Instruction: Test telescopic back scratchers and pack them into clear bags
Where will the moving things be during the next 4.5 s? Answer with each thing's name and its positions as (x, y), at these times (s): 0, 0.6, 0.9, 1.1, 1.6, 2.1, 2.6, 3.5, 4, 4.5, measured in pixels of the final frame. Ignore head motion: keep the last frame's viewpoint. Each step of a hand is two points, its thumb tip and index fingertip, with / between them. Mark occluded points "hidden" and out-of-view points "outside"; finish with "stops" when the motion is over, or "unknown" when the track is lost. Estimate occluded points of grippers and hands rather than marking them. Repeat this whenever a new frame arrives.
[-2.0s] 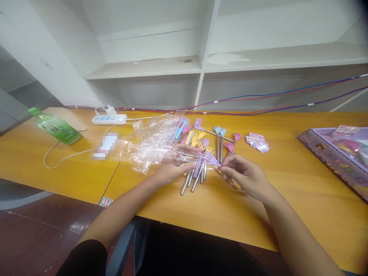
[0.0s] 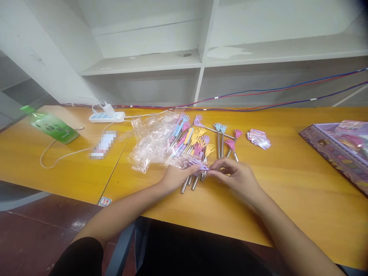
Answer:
purple back scratcher: (206, 169) (204, 155) (199, 160) (194, 164) (185, 155) (180, 157) (184, 155) (191, 162) (190, 157) (187, 154)
clear plastic bag: (179, 161) (158, 142) (160, 148) (167, 153) (164, 146) (168, 147) (177, 148) (188, 158) (189, 157) (186, 153)
left hand: (201, 165)/(200, 159) (192, 156)/(184, 144) (199, 164)/(192, 154) (203, 171)/(195, 159) (193, 158)/(187, 149) (206, 182)/(203, 165) (207, 193)/(210, 174) (204, 171)/(212, 178) (201, 170)/(207, 175) (204, 170)/(198, 160)
right hand: (209, 172)/(213, 171) (220, 163)/(221, 162) (215, 170)/(212, 165) (210, 173)/(211, 167) (216, 171)/(213, 167) (206, 183)/(205, 179) (204, 182)/(204, 179) (205, 186)/(197, 175) (207, 187)/(204, 190) (204, 188)/(201, 188)

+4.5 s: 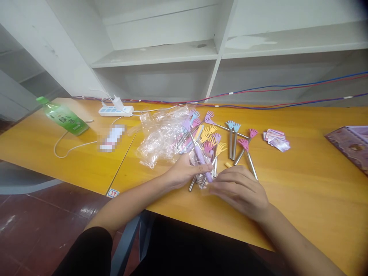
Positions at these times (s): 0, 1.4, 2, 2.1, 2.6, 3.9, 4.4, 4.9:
purple back scratcher: (197, 151) (201, 146) (203, 148) (204, 150) (223, 187) (211, 204) (211, 210) (209, 203)
clear plastic bag: (196, 150) (200, 143) (202, 145) (203, 147) (224, 185) (210, 198) (209, 204) (209, 198)
left hand: (216, 169)/(209, 158) (217, 175)/(215, 166) (219, 183)/(215, 168) (218, 184)/(214, 170) (220, 219)/(216, 204) (204, 155)/(203, 155) (193, 144)/(193, 147) (208, 157)/(210, 149)
right hand: (214, 187)/(212, 187) (213, 175)/(216, 174) (213, 173)/(218, 176) (214, 173)/(218, 178) (218, 167)/(216, 171) (202, 196)/(205, 196) (200, 204)/(204, 201) (201, 201)/(199, 196)

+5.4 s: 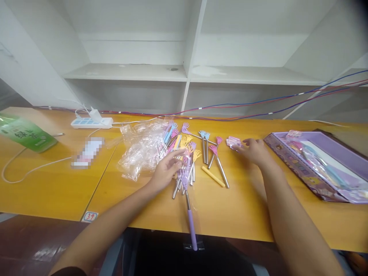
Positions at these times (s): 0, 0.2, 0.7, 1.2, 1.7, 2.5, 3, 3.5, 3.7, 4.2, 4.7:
purple back scratcher: (189, 209) (190, 208) (191, 213) (193, 219) (193, 219) (191, 213) (186, 213) (186, 217) (187, 219) (187, 218) (189, 216)
clear plastic bag: (189, 202) (190, 202) (191, 207) (192, 213) (192, 213) (191, 209) (186, 209) (186, 213) stops
small pink label card: hidden (238, 146) (241, 141) (193, 164) (189, 172) (189, 167) (190, 168) (190, 169) stops
left hand: (184, 161)/(186, 151) (178, 157)/(186, 151) (175, 157)/(191, 155) (175, 157)/(192, 162) (176, 157)/(194, 160) (190, 171)/(191, 153) (187, 168)/(191, 167) (193, 174)/(189, 168) (195, 176)/(188, 166) (193, 174)/(186, 167) (192, 173)/(186, 166)
right hand: (234, 145)/(241, 144) (236, 149)/(241, 148) (239, 138)/(242, 141) (199, 164)/(198, 161) (197, 169)/(189, 167) (196, 165)/(193, 158) (200, 171)/(197, 178) (189, 175)/(194, 177) (189, 176)/(194, 178) (190, 175)/(196, 179) (195, 173)/(198, 180)

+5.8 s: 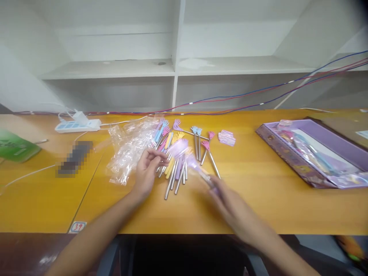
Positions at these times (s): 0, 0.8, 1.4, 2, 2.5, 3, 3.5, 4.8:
pink telescopic back scratcher: (212, 160) (212, 160) (213, 164) (216, 162) (216, 150) (216, 150) (212, 151) (205, 150)
pink handle grip: hidden hidden hidden hidden hidden hidden (166, 156) (175, 157)
left hand: (161, 157)/(158, 157) (174, 176)/(175, 176) (171, 176)/(174, 173) (172, 175)/(176, 175) (159, 161)/(160, 163) (159, 156)/(159, 152) (163, 161)/(164, 159) (167, 161)/(173, 157)

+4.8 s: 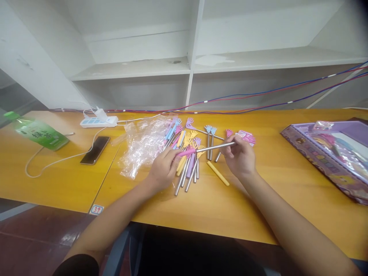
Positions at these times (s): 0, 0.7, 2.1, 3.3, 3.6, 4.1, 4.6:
pink telescopic back scratcher: (220, 146) (215, 146) (201, 156) (198, 164) (197, 164) (196, 166) (199, 164)
pink handle grip: (186, 153) (182, 152) (173, 155) (180, 164) (179, 164) (180, 166) (188, 166)
clear plastic bag: hidden (172, 181) (166, 182) (168, 187) (168, 188) (168, 189) hidden
left hand: (178, 157)/(185, 153) (177, 155)/(184, 149) (168, 152)/(173, 154) (180, 168)/(186, 161) (179, 168)/(187, 161) (181, 169)/(188, 163) (186, 170)/(186, 167)
right hand: (234, 136)/(229, 143) (230, 137)/(224, 143) (214, 155)/(220, 163) (201, 164)/(203, 171) (200, 165)/(203, 172) (197, 169)/(199, 175) (202, 164)/(206, 171)

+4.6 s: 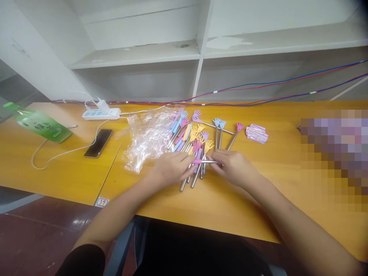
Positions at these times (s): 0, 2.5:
pink telescopic back scratcher: (210, 162) (237, 170)
pink handle grip: (194, 162) (129, 155)
left hand: (193, 166)/(192, 163) (133, 157)/(123, 157)
right hand: (209, 161)/(213, 168) (342, 181)/(361, 193)

